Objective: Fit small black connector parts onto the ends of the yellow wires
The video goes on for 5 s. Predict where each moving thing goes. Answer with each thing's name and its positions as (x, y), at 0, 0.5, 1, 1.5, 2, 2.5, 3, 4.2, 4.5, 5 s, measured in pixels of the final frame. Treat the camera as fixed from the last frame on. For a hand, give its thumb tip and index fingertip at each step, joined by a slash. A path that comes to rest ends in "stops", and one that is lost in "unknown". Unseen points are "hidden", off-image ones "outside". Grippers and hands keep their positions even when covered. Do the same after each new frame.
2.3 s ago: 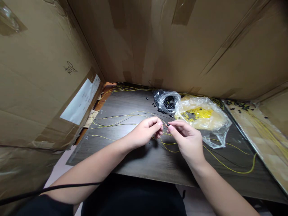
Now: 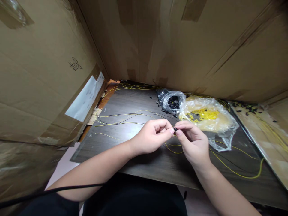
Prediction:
small black connector: (176, 130) (175, 131) (174, 131) (174, 132) (173, 131) (173, 127) (171, 121) (175, 130) (173, 127) (173, 127)
long thin yellow and dark wire pair: (169, 149) (170, 149) (170, 149) (170, 149) (169, 149) (171, 147) (170, 145) (169, 136) stops
left hand: (179, 132)/(171, 137) (178, 131)/(171, 138) (177, 131)/(171, 136) (177, 133)/(169, 138) (176, 130)/(169, 137) (175, 129)/(173, 127) (173, 124)/(172, 122) (174, 128)/(176, 127) (174, 127)/(176, 126) (172, 129)/(179, 123)
right hand: (177, 131)/(176, 129) (176, 133)/(176, 131) (175, 133)/(176, 131) (175, 134)/(174, 132) (174, 133)/(173, 131) (175, 130)/(177, 125) (173, 128)/(173, 123) (171, 132)/(170, 132) (169, 135)/(169, 135) (173, 132)/(171, 135)

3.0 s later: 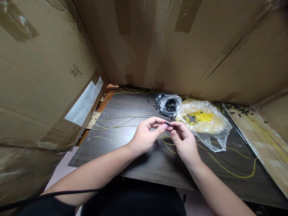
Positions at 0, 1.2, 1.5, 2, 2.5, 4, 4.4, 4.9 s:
small black connector: (168, 124) (172, 132) (170, 129) (170, 130) (169, 129) (172, 136) stops
long thin yellow and dark wire pair: (167, 147) (166, 138) (166, 137) (166, 136) (168, 136) (179, 138) (176, 138) (176, 137)
left hand: (169, 127)/(169, 125) (170, 130)/(172, 130) (170, 129)/(172, 128) (169, 131)/(175, 126) (168, 131)/(168, 130) (173, 136)/(171, 135) stops
right hand: (170, 131)/(170, 126) (168, 134)/(167, 135) (167, 137)/(166, 137) (170, 135)/(168, 137) (171, 132)/(170, 131) (177, 141)/(177, 137) (175, 140)/(174, 139) (175, 140)/(174, 136)

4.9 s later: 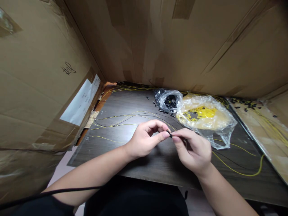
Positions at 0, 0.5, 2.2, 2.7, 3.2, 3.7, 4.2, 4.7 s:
small black connector: (170, 134) (170, 134) hidden hidden hidden hidden hidden (164, 121)
long thin yellow and dark wire pair: (175, 136) (178, 137) (171, 120) (172, 129) (162, 124) (159, 126) (161, 125) (157, 118)
left hand: (171, 135)/(168, 133) (170, 135)/(169, 132) (156, 121)/(156, 123) (159, 127)/(158, 128) (157, 125)/(157, 125) (158, 127)/(156, 127) (157, 126)/(155, 128) (139, 106)/(149, 107)
right hand: (173, 139)/(172, 135) (174, 137)/(174, 121) unknown

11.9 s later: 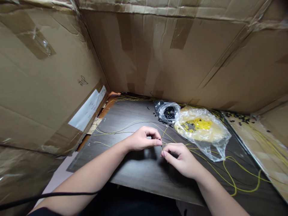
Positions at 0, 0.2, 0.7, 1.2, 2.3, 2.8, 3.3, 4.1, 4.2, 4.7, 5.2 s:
long thin yellow and dark wire pair: (163, 150) (163, 150) (162, 149) (162, 147) (160, 147) (163, 154) (164, 155) (165, 158) (165, 158) (164, 156) (160, 146)
left hand: (163, 145)/(158, 144) (163, 145)/(158, 144) (164, 142)/(157, 142) (164, 144)/(159, 143) (165, 140)/(160, 140) (166, 143)/(161, 142) (166, 146)/(163, 146) (166, 146)/(165, 148) (166, 145)/(165, 148) (166, 141)/(162, 144) (165, 138)/(161, 141)
right hand: (162, 153)/(164, 161) (161, 155)/(164, 163) (159, 156)/(161, 163) (160, 151)/(160, 158) (159, 153)/(160, 158) (168, 144)/(166, 139) (169, 142)/(166, 140) (168, 141)/(164, 143) (168, 141)/(165, 141) (169, 143)/(167, 141) (158, 152)/(162, 159)

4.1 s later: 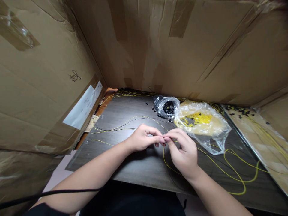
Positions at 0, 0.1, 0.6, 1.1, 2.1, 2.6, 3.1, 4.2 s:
long thin yellow and dark wire pair: (164, 154) (164, 154) (164, 152) (160, 142) (162, 138) (164, 138) (165, 139) (166, 139)
left hand: (166, 141)/(164, 144) (166, 141)/(164, 144) (165, 137)/(161, 140) (164, 134)/(160, 137) (164, 134)/(161, 134) (164, 134)/(163, 134) (165, 137)/(165, 136) (166, 138)/(165, 137)
right hand: (167, 137)/(163, 139) (167, 137)/(164, 137) (169, 139)/(166, 136) (158, 148)/(161, 155) (162, 142)/(164, 148) (165, 141)/(167, 148) (165, 144)/(168, 151) (162, 142)/(163, 147)

